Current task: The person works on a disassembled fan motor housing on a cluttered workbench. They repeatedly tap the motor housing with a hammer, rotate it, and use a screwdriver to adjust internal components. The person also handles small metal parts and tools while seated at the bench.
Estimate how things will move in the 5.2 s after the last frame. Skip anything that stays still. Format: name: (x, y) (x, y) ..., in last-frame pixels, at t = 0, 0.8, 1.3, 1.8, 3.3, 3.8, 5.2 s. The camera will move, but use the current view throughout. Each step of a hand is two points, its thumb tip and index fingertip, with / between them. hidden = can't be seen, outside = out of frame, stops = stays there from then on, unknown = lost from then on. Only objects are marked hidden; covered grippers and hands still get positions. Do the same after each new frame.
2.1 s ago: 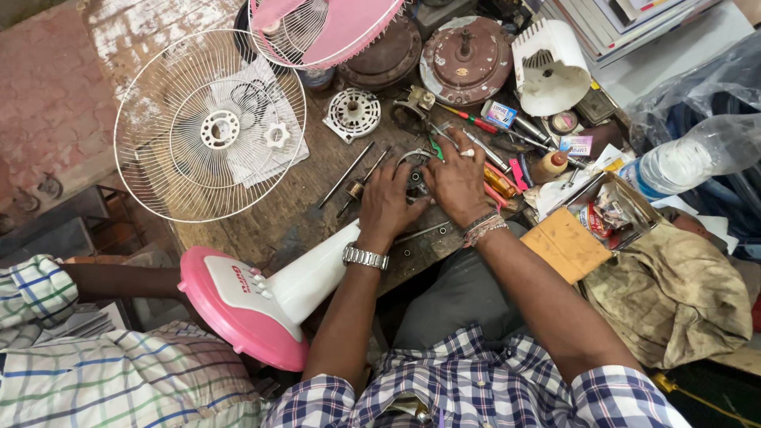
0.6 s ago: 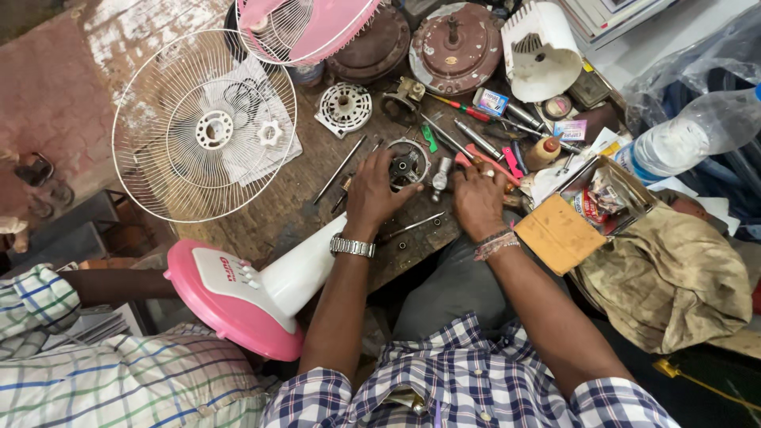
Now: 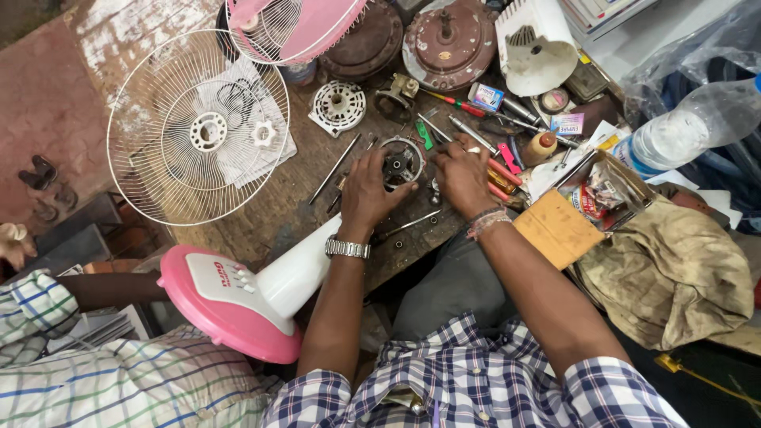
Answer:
right hand: (436, 168)/(431, 156) (421, 198)/(419, 182) (444, 199)/(439, 186) (454, 196)/(446, 185) (439, 163)/(436, 155) (414, 163)/(408, 153) (412, 163)/(409, 154)

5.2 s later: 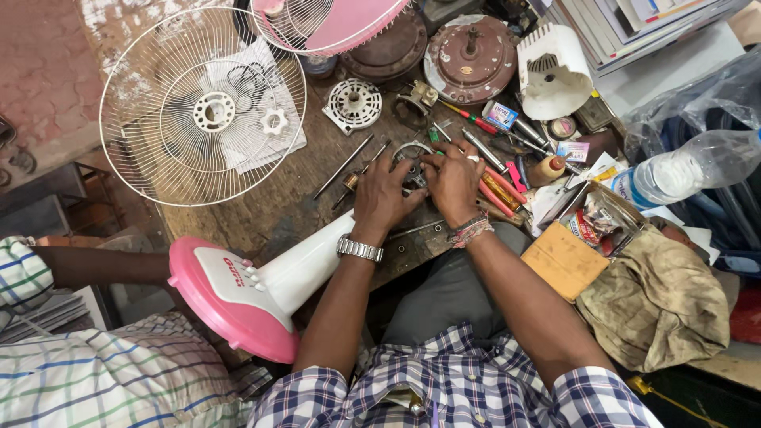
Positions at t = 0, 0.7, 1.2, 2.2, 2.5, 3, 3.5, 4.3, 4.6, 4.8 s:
right hand: (426, 168)/(423, 158) (423, 168)/(425, 161) (434, 163)/(429, 154) (423, 165)/(423, 155) (425, 166)/(425, 156) (424, 179)/(415, 169) (424, 178)/(414, 167) (422, 184)/(409, 168) stops

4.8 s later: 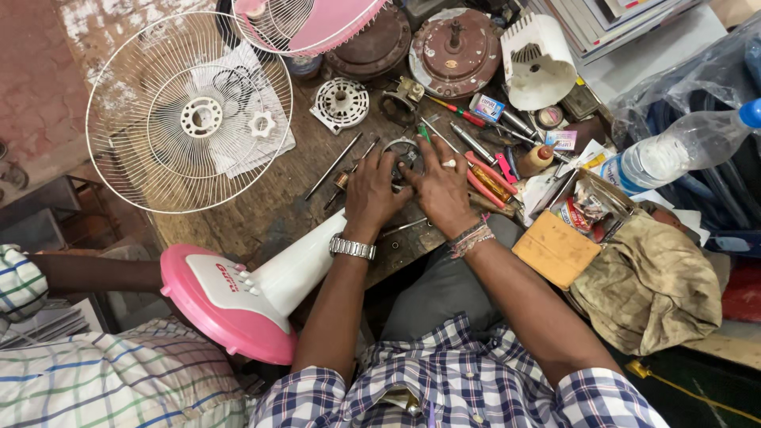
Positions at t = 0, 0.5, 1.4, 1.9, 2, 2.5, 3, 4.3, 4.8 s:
orange-handled screwdriver: (484, 178) (485, 176) (490, 139) (450, 142) (435, 145) (429, 148) (432, 146) (408, 156) (420, 148)
left hand: (408, 192)/(394, 155) (420, 190)/(395, 155) (420, 189)/(398, 153) (420, 194)/(403, 153) (420, 194)/(404, 154) (422, 194)/(410, 149) (421, 194)/(408, 151) (417, 196)/(400, 156) (419, 198)/(399, 157)
right hand: (415, 186)/(400, 166) (498, 173)/(503, 176) (489, 142)/(504, 127) (455, 139)/(473, 87) (439, 142)/(448, 95) (434, 145)/(434, 101) (430, 145)/(432, 102) (409, 162)/(398, 117) (421, 155)/(414, 106)

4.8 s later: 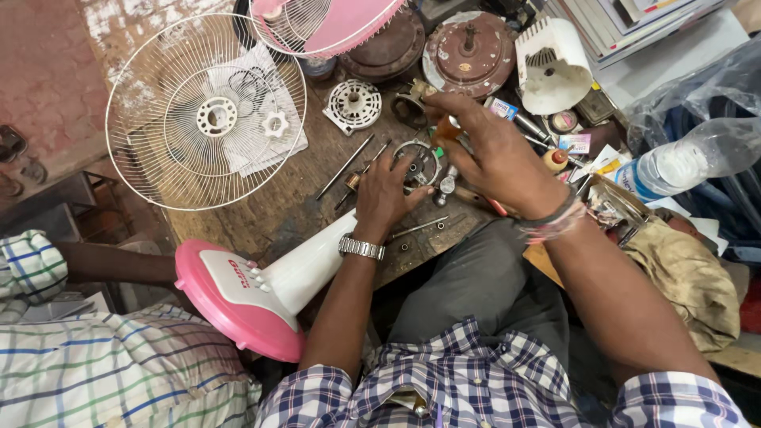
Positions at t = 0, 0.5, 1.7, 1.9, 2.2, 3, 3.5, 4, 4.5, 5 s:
orange-handled screwdriver: (441, 136) (437, 135) (437, 124) (438, 122) (435, 131) (424, 142) (425, 140) (428, 148) (435, 146) (503, 141)
right hand: (436, 149)/(431, 99) (438, 142)/(439, 91) (437, 141)/(441, 89) (440, 137)/(441, 86) (442, 146)/(439, 99) (427, 157)/(427, 112) (426, 157)/(426, 112) (421, 163)/(420, 123) (426, 165)/(420, 120) (503, 161)/(516, 145)

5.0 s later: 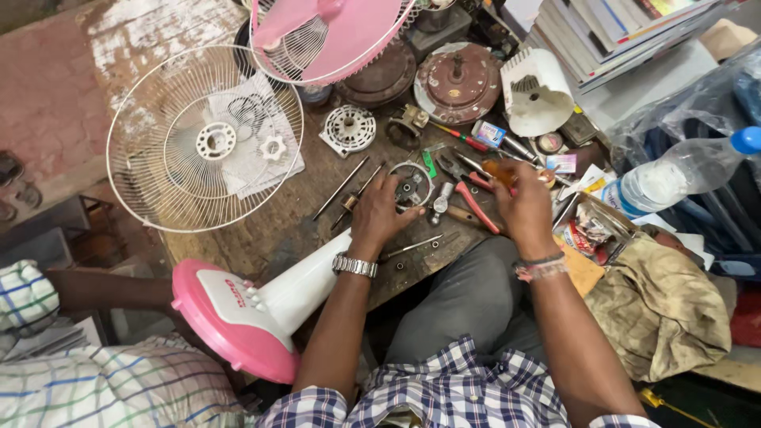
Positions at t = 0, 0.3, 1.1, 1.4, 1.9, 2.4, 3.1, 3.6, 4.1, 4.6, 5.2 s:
orange-handled screwdriver: (490, 169) (474, 189) stops
black-handled screwdriver: (396, 252) (396, 252) (447, 241) (484, 163) (438, 160) (437, 158) (426, 159) (431, 155) (434, 161) (434, 158) (428, 161)
left hand: (421, 213)/(402, 179) (419, 214)/(401, 180) (424, 212)/(407, 172) (422, 212)/(406, 170) (423, 216)/(414, 175) (423, 215)/(416, 172) (422, 216)/(406, 170) (422, 218)/(406, 172) (423, 216)/(407, 164) stops
right hand: (493, 183)/(505, 168) (474, 213)/(472, 204) (437, 271)/(416, 256) (463, 177)/(505, 128) (433, 169)/(447, 131) (430, 169)/(441, 132) (420, 172)/(422, 132) (430, 168)/(423, 119) (421, 174)/(430, 126) (435, 173)/(431, 129) (430, 176)/(413, 136)

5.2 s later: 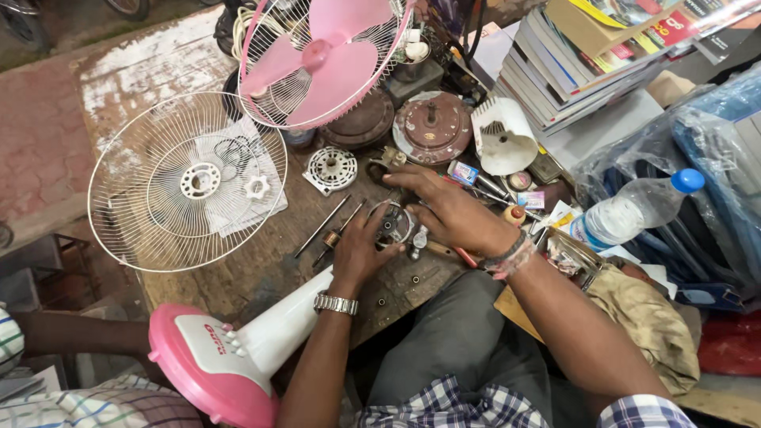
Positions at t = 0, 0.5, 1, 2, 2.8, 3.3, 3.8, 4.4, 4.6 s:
black-handled screwdriver: (405, 199) (412, 200) (413, 190) (390, 209) (390, 204) (393, 202) (392, 211) (384, 216) (381, 211)
left hand: (402, 252)/(386, 201) (405, 252)/(389, 208) (401, 246)/(382, 200) (402, 244)/(380, 217) (395, 243)/(381, 220) (398, 238)/(382, 212) (401, 244)/(379, 206) stops
right hand: (408, 212)/(391, 176) (414, 210)/(398, 171) (416, 204)/(407, 163) (396, 220)/(378, 190) (372, 224)/(362, 190) (380, 219)/(374, 185) (395, 216)/(376, 182) (389, 223)/(368, 193) (384, 220)/(375, 186)

